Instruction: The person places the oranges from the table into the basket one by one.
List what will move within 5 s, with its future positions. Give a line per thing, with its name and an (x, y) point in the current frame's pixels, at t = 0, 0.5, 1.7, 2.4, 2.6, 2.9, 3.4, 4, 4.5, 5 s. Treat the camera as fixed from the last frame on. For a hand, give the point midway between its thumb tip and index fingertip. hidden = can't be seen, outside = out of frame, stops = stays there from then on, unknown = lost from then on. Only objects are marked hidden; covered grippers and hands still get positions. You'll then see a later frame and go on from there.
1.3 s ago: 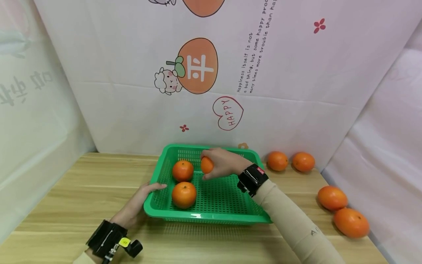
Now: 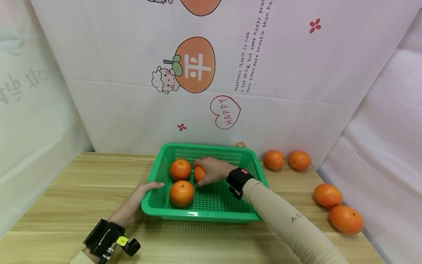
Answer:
right hand: (199, 177) (198, 177) (196, 174) (196, 172) (196, 171) (198, 172) (203, 172) (218, 179) (229, 175) (246, 174)

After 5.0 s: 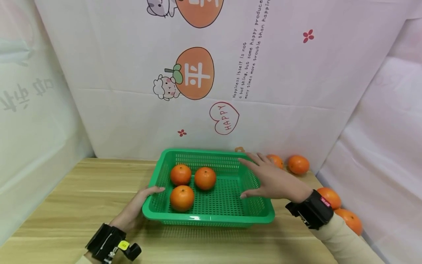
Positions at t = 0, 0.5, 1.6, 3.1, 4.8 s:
right hand: (245, 177) (264, 176) (306, 188) (332, 213) unknown

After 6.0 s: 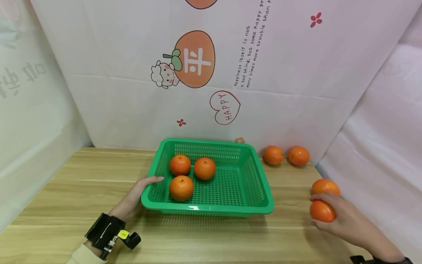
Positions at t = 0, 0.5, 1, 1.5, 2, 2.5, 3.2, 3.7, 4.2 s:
orange: (326, 212) (318, 204) (306, 194) (286, 188) (272, 181) (261, 178) (252, 171) (240, 170) (227, 176)
right hand: (313, 211) (305, 204) (294, 194) (273, 186) (261, 181) (250, 179) (241, 173) (230, 174) (219, 181)

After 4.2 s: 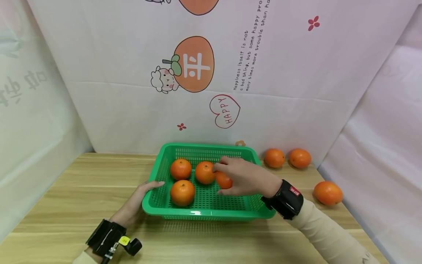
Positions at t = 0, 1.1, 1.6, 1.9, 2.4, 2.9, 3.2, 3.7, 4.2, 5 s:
orange: (228, 180) (211, 186) (208, 190) (208, 191) (208, 193) (207, 193) (207, 194) (207, 194) (208, 195) (207, 201)
right hand: (220, 184) (205, 194) (201, 197) (201, 197) (200, 197) (200, 197) (199, 197) (204, 196) (213, 196) (241, 188)

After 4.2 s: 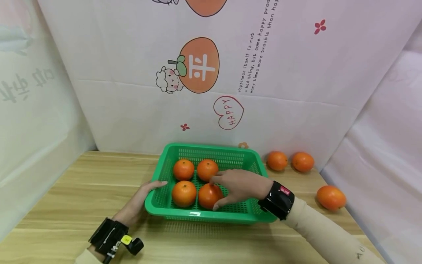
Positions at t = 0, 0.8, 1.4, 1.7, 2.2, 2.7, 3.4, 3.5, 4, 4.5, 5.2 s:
right hand: (216, 198) (245, 190) (254, 188) (259, 188) (267, 186) (274, 185) (283, 185) (285, 185) (294, 185) (303, 183) (314, 186)

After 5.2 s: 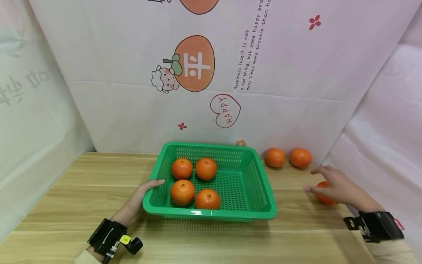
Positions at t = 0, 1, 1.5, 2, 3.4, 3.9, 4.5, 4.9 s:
orange: (328, 193) (328, 190) (324, 186) (327, 182) (323, 181) (321, 177) (315, 172) (308, 167)
right hand: (312, 182) (320, 189) (315, 184) (318, 179) (316, 180) (313, 176) (307, 172) (299, 166)

